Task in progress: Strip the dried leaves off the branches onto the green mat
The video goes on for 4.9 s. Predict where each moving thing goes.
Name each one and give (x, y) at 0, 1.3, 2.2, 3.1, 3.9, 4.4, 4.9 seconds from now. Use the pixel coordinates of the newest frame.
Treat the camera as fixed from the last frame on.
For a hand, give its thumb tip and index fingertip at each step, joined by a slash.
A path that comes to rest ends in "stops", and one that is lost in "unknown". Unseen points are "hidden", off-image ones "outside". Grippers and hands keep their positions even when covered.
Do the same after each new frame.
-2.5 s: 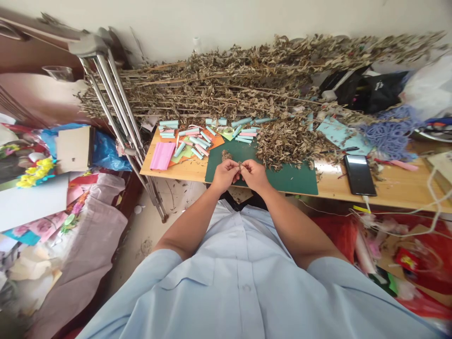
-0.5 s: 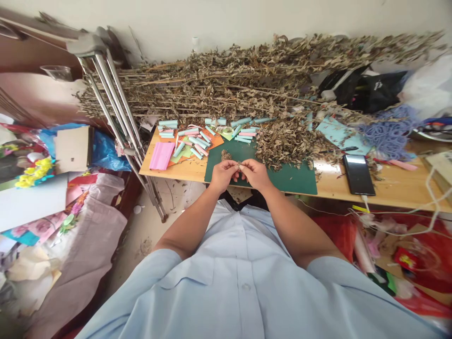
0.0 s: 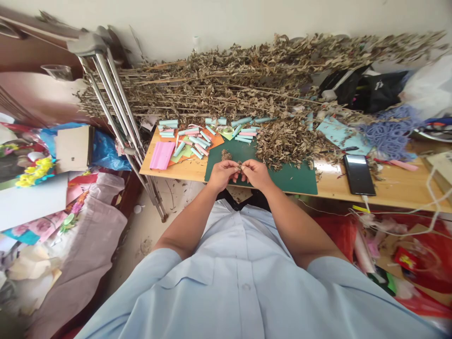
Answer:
left hand: (240, 169)/(238, 167) (242, 168)/(242, 164) (241, 163)/(239, 164) (237, 158)/(235, 162) (237, 160)/(237, 163) stops

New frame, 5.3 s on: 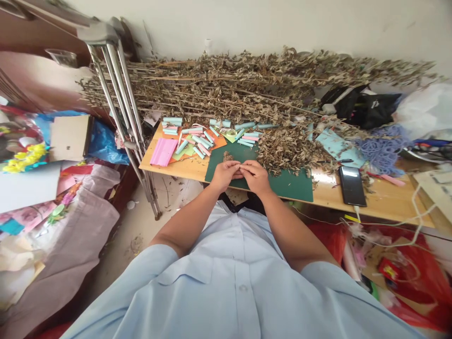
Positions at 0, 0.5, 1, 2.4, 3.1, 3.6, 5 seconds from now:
right hand: (243, 169)/(238, 168) (245, 168)/(242, 166) (243, 169)/(239, 168) (245, 167)/(246, 163) (246, 170)/(244, 172) stops

